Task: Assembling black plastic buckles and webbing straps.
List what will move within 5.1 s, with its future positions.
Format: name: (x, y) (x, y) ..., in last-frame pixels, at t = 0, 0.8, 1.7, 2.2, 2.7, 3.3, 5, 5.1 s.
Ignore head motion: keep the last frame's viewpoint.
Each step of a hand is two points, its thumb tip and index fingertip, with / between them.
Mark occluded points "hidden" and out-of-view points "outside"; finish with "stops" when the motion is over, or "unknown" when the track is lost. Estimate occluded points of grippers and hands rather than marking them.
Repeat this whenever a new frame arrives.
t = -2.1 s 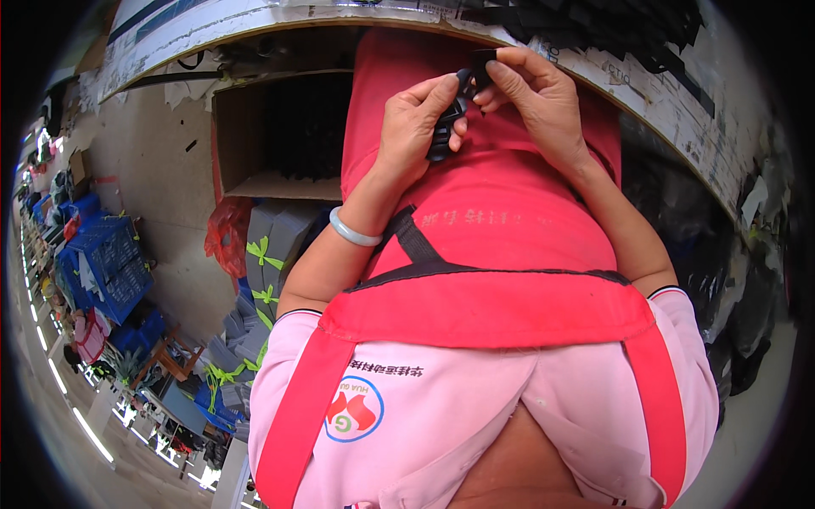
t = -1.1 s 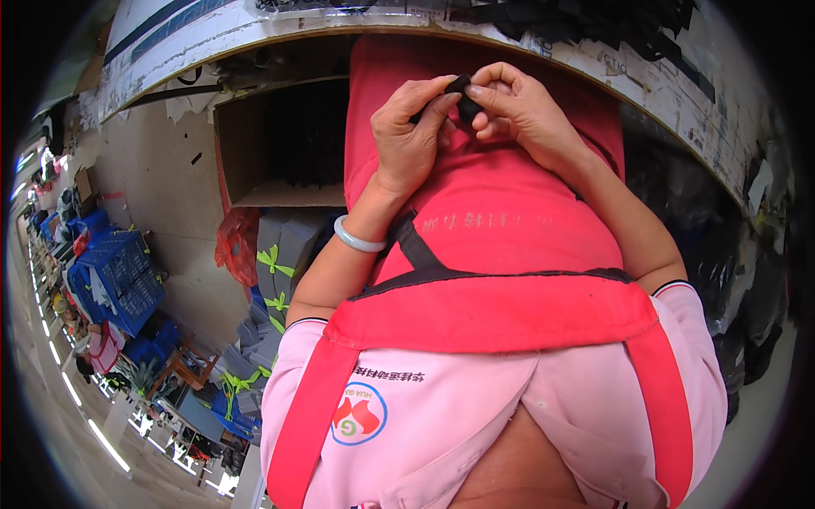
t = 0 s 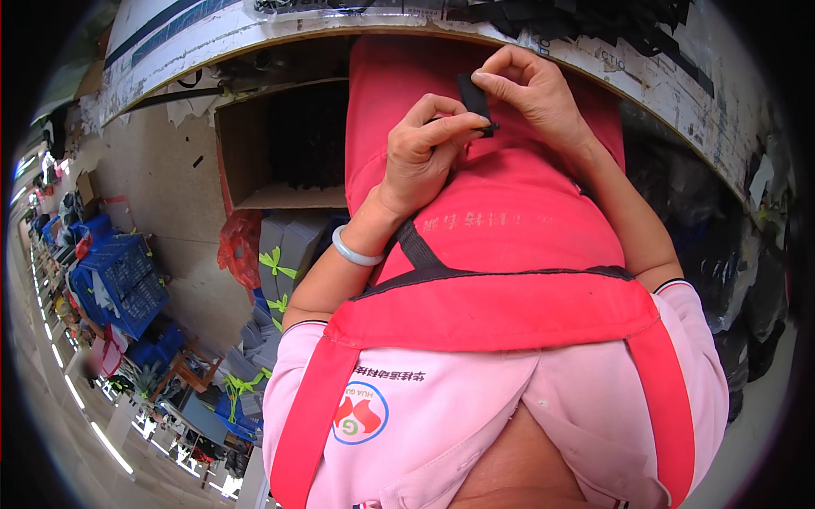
bunch of black plastic buckles: hidden (420, 135) (432, 164) (432, 133) (428, 76) (413, 63) (423, 96) (423, 96)
black plastic buckle: hidden (440, 120) (443, 101) (439, 88) (438, 23) (445, 31) (475, 84) (477, 83)
black webbing strap: hidden hidden hidden hidden (507, 52) (497, 73) (478, 102) (480, 101)
left hand: (471, 134)/(486, 125) (443, 125)/(436, 96) (445, 114)/(454, 104) (421, 88)/(441, 95) (441, 37)/(452, 37) (448, 50)/(451, 46) (468, 86)/(472, 69) (472, 91)/(476, 74)
right hand: (481, 79)/(478, 79) (448, 102)/(439, 97) (457, 106)/(457, 116) outside (487, 10)/(486, 28) (478, 38)/(478, 57) (485, 60)/(478, 71) (484, 65)/(477, 75)

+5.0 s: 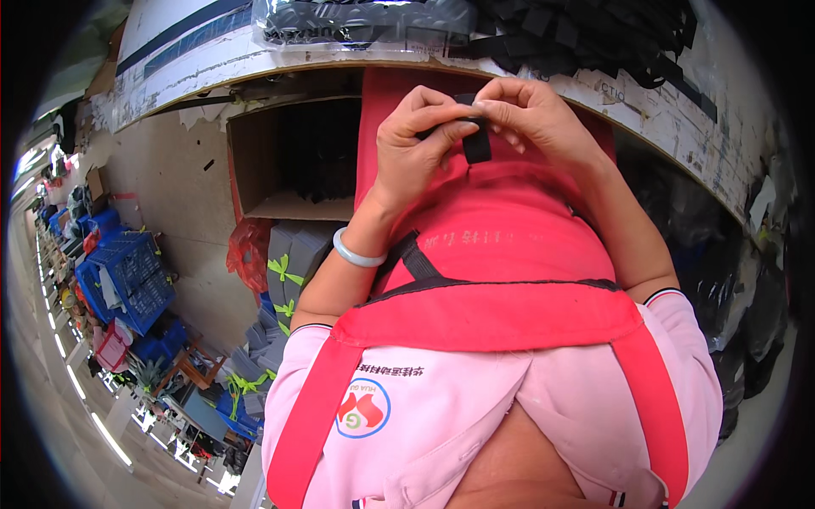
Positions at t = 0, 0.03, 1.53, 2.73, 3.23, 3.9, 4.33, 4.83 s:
bunch of black plastic buckles: (424, 134) (424, 135) (403, 153) (430, 170) (432, 166) (414, 139) (411, 144) hidden
black plastic buckle: hidden hidden (408, 113) (451, 125) (449, 118) (451, 109) (457, 117) (476, 157)
black webbing strap: hidden hidden (480, 92) (477, 139) (461, 130) (461, 127) (459, 132) (469, 134)
left hand: (467, 124)/(471, 108) (471, 129)/(474, 114) (398, 110)/(418, 120) (436, 110)/(454, 133) (437, 118)/(452, 122) (450, 123)/(449, 106) (448, 130)/(448, 116) (458, 159)/(470, 149)
right hand: (484, 99)/(478, 109) (483, 104)/(477, 113) (493, 91)/(496, 80) (470, 117)/(458, 100) (467, 125)/(463, 115) (467, 115)/(466, 95) (470, 107)/(463, 94) (477, 112)/(470, 114)

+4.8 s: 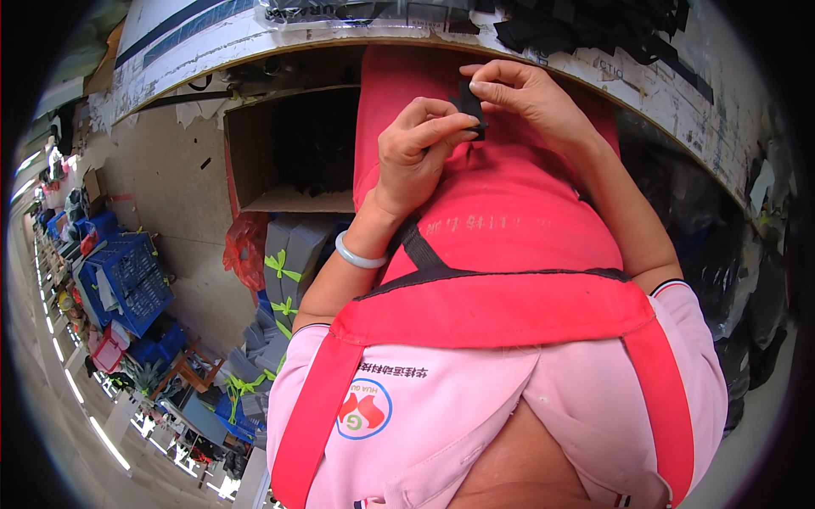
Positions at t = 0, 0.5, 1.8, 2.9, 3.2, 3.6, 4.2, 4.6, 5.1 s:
bunch of black plastic buckles: hidden hidden hidden (447, 142) (444, 117) (431, 144) hidden hidden hidden
black plastic buckle: hidden hidden (453, 101) (473, 78) (478, 78) (467, 83) (470, 80) (470, 78) (485, 110)
black webbing strap: hidden hidden hidden (524, 133) (528, 123) (503, 133) (484, 111) (483, 108) (482, 123)
left hand: (461, 132)/(473, 120) (466, 143)/(475, 131) (448, 121)/(443, 82) (464, 90)/(472, 82) (472, 101)/(469, 84) (452, 86)/(465, 88) (462, 89)/(461, 80) (460, 88)/(458, 77) (468, 120)/(474, 103)
right hand: (479, 85)/(471, 88) (479, 85)/(474, 81) (468, 97)/(464, 105) (497, 93)/(492, 108) (500, 74)/(486, 89) (482, 91)/(475, 85) (487, 99)/(500, 117) (486, 90)/(493, 107) (487, 98)/(485, 105)

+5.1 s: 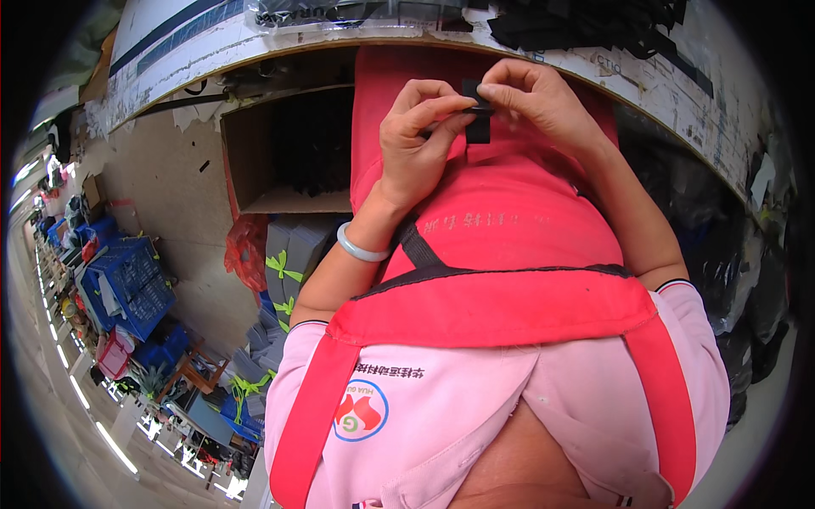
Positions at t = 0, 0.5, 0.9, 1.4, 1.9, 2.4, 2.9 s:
black plastic buckle: (480, 109) (431, 140) hidden hidden hidden hidden hidden
black webbing strap: (478, 122) (437, 128) hidden hidden hidden hidden hidden
black plastic buckle: hidden hidden (331, 135) (429, 94) (441, 84) (443, 79) (455, 84)
black webbing strap: hidden hidden hidden (491, 134) (493, 122) (479, 121) (470, 110)
left hand: (463, 119)/(469, 103) (413, 150)/(420, 141) (329, 132)/(328, 114) (437, 105)/(441, 85) (445, 105)/(447, 95) (433, 88)/(450, 89) (447, 96)/(445, 82)
right hand: (482, 97)/(481, 103) (475, 106)/(477, 95) (553, 45)/(548, 29) (465, 106)/(467, 116) (461, 78)/(458, 87) (460, 93)/(456, 83) (469, 88)/(477, 108)

